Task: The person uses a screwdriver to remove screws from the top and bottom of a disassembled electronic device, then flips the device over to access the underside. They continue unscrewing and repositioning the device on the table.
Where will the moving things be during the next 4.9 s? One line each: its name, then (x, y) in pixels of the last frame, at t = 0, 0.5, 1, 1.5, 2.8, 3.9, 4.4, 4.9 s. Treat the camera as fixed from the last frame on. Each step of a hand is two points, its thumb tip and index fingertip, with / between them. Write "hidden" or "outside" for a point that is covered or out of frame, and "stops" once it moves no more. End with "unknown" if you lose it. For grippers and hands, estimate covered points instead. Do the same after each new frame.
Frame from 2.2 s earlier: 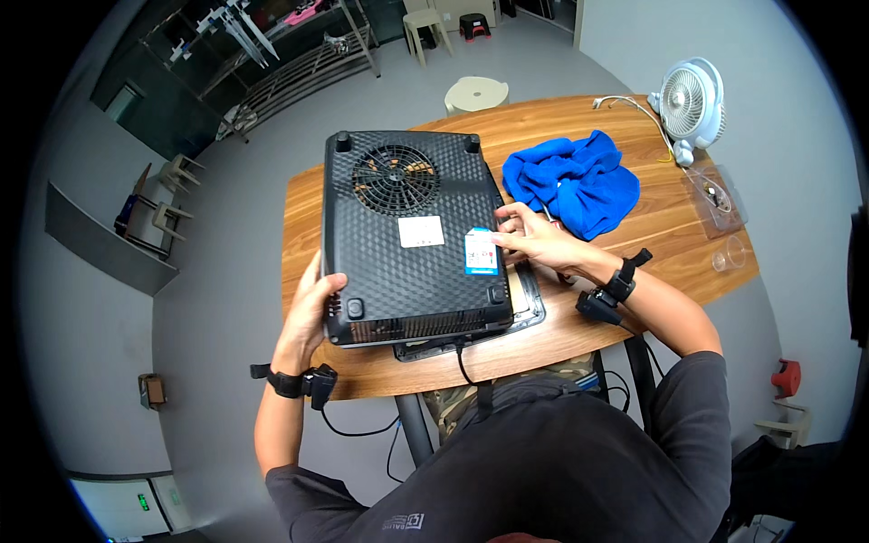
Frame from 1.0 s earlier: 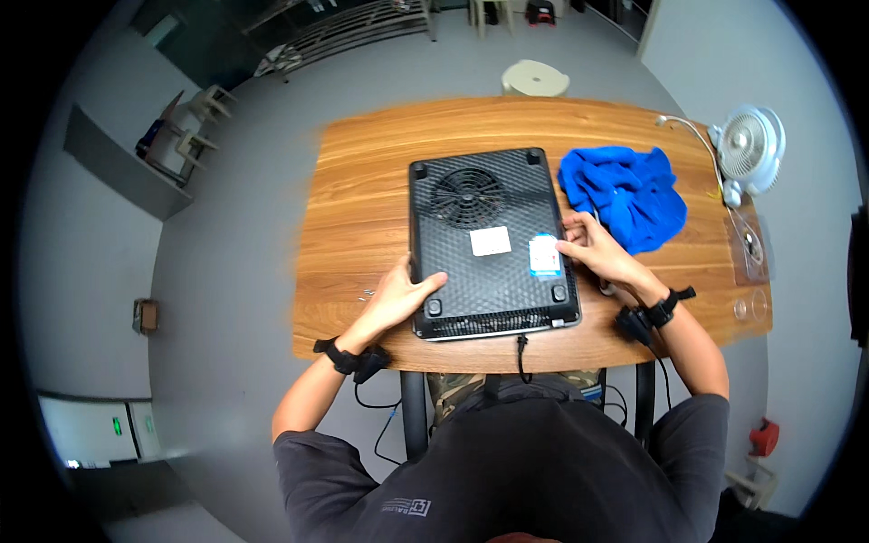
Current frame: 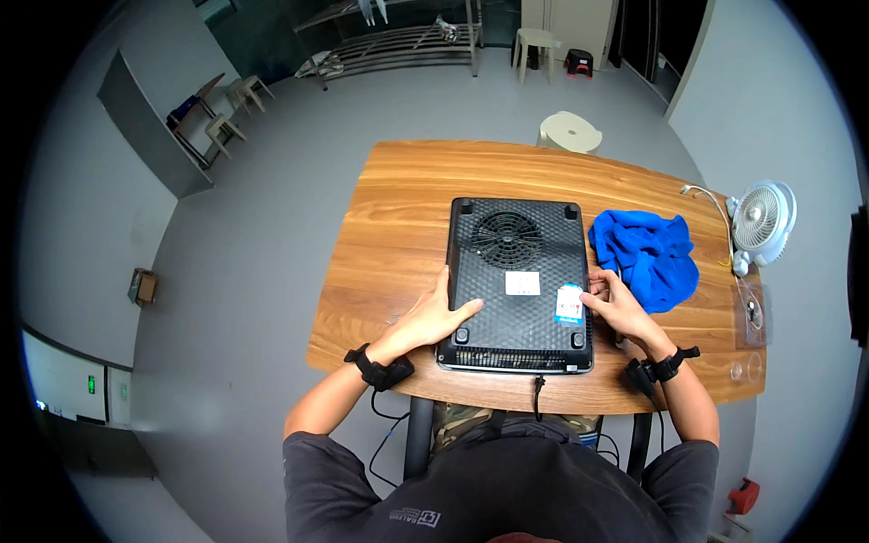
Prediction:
black power cord: (536, 395) (536, 395) (536, 395) (536, 395) (554, 405) (569, 393) stops
left hand: (483, 302)/(450, 265) (469, 302)/(443, 264) (469, 300)/(442, 267) (479, 302)/(446, 272) (534, 392)/(551, 381) (559, 372)/(580, 367) (494, 330)/(521, 282) (491, 347)/(524, 292)
right hand: (580, 297)/(588, 278) (565, 297)/(578, 276) (565, 292)/(576, 278) (573, 293)/(581, 280) (563, 292)/(578, 274) (557, 300)/(577, 275) (557, 306)/(577, 276) (561, 311)/(579, 279)

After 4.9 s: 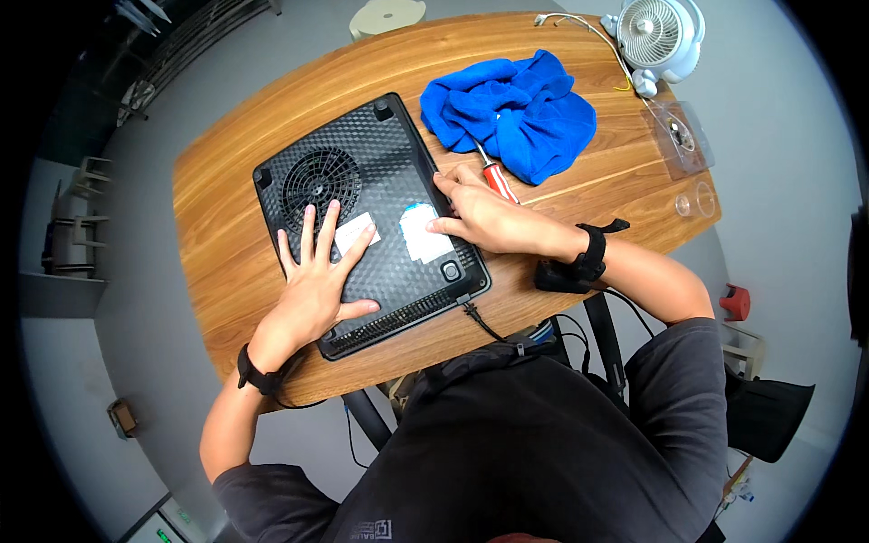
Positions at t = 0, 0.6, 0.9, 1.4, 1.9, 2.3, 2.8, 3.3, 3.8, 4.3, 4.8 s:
red-handled screwdriver: (498, 182) (498, 182) (498, 182) (498, 182) (498, 182) (498, 182) (498, 182) (498, 182) (495, 186) (504, 185) (450, 216)
left hand: (373, 309)/(372, 232) (373, 319)/(369, 238) (378, 332)/(372, 246) (379, 333)/(371, 238) (379, 311)/(370, 223) (262, 303)/(254, 280) (273, 327)/(266, 316) (271, 317)/(268, 316) (275, 290)/(276, 280) (300, 260)/(301, 257) (295, 250)/(298, 244)
right hand: (429, 230)/(438, 178) (420, 230)/(425, 155) (423, 237)/(427, 158) (425, 233)/(425, 155) (426, 218)/(429, 148) (424, 211)/(430, 145) (423, 209)/(430, 145) (416, 212)/(424, 145) (484, 201)/(500, 165) (509, 210)/(525, 190) (466, 228)/(471, 197)

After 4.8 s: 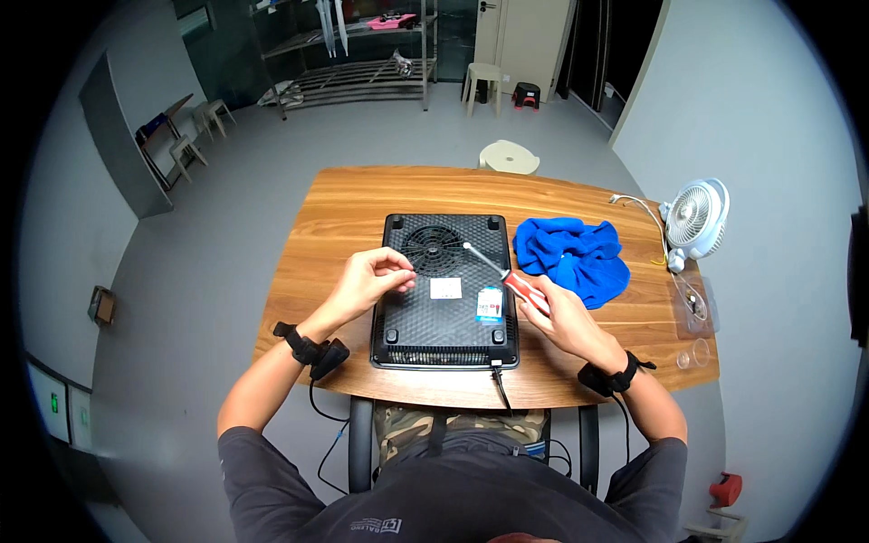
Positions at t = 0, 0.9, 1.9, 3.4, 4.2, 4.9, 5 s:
red-handled screwdriver: (520, 286) (479, 303) (412, 295) (353, 343) hidden hidden hidden
small metal screw: (413, 273) (415, 286) (376, 322) hidden hidden hidden hidden
left hand: (407, 272)/(409, 270) (408, 286)/(413, 284) (376, 349)/(392, 309) (383, 338)/(385, 320) (375, 329)/(382, 308) stops
right hand: (521, 308)/(530, 293) (490, 320)/(492, 301) (448, 301)/(437, 278) (373, 335)/(370, 325) (359, 335)/(362, 328) (354, 337)/(355, 332) (358, 335)/(355, 328)

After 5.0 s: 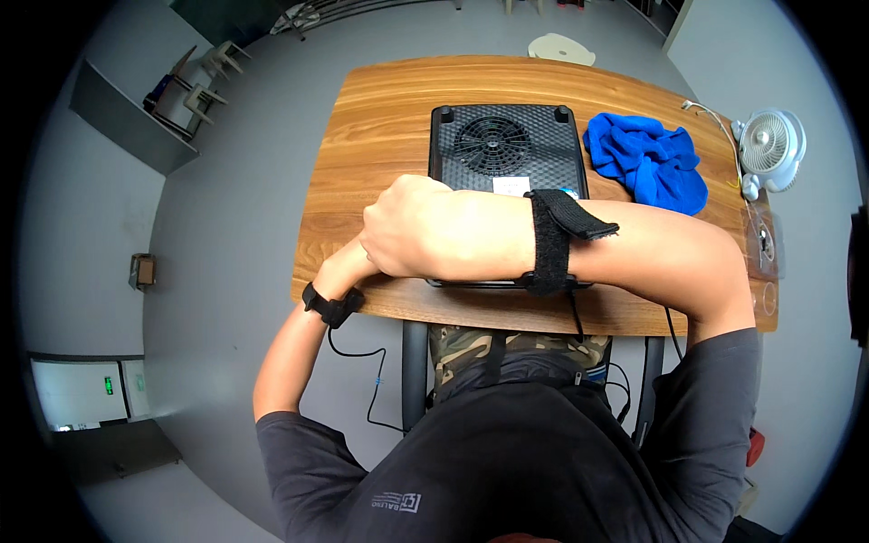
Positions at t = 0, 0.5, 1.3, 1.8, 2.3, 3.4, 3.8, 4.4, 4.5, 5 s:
left hand: (423, 239)/(430, 210) (423, 241)/(430, 207) (430, 229)/(442, 207) (429, 240)/(444, 199) (429, 239)/(447, 195) (423, 237)/(434, 194) (432, 239)/(446, 194) (435, 242)/(449, 194) (433, 245)/(445, 195) (418, 226)/(419, 205)
right hand: (406, 254)/(402, 245) (406, 258)/(389, 244) (405, 260)/(386, 242) (410, 272)/(388, 243) (411, 268)/(398, 246) (407, 254)/(400, 244) stops

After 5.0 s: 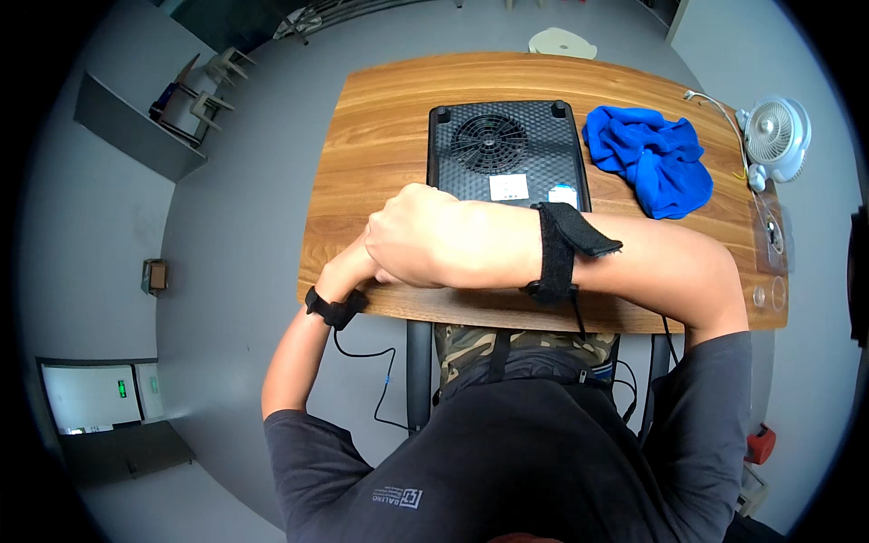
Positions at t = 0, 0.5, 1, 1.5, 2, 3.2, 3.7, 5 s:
red-handled screwdriver: hidden hidden hidden hidden hidden hidden (465, 191) (489, 173)
left hand: (422, 223)/(424, 201) (433, 241)/(446, 196) (433, 241)/(447, 193) (432, 239)/(447, 192) (414, 235)/(422, 197) (376, 240)/(371, 236) (375, 240)/(371, 236) (421, 216)/(419, 207)
right hand: (403, 256)/(417, 243) (398, 258)/(396, 246) (406, 263)/(405, 253) (405, 263)/(405, 255) (412, 261)/(412, 254) (417, 243)/(429, 224) (465, 198)/(488, 166) (505, 175)/(513, 147)

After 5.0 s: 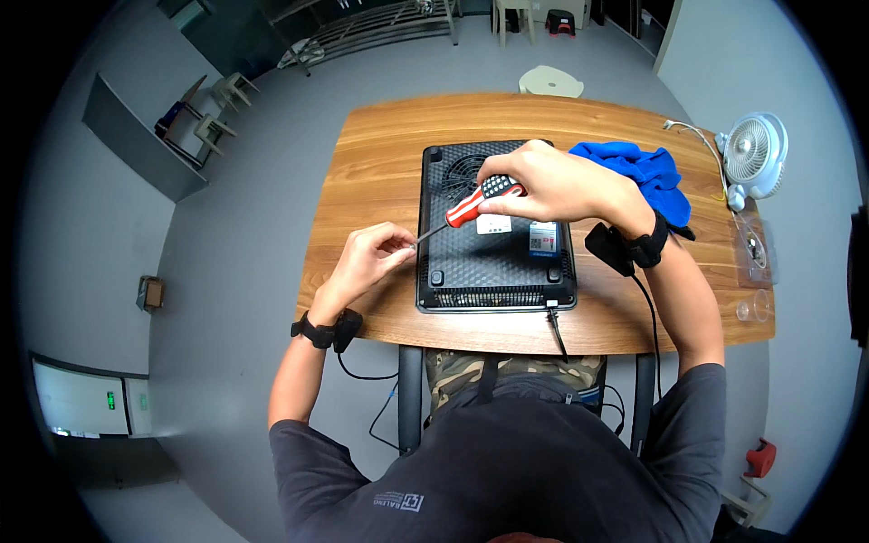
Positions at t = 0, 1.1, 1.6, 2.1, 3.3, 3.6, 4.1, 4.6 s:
red-handled screwdriver: (468, 209) (511, 216) (582, 225) (622, 270) (602, 278) (595, 279) (593, 277) (588, 277)
small metal screw: (413, 244) (454, 243) (511, 250) (574, 288) (573, 281) hidden hidden hidden
left hand: (410, 249)/(409, 242) (454, 251)/(458, 233) (485, 277)/(507, 234) (526, 295)/(558, 274) (524, 293)/(556, 272) (523, 293)/(556, 273) (526, 294)/(558, 274) (531, 288)/(560, 274)
right hand: (481, 210)/(490, 186) (525, 217)/(536, 194) (602, 230)/(604, 207) (640, 283)/(643, 254) (619, 296)/(636, 270) (609, 297)/(627, 268) (607, 295)/(624, 266) (602, 292)/(620, 263)

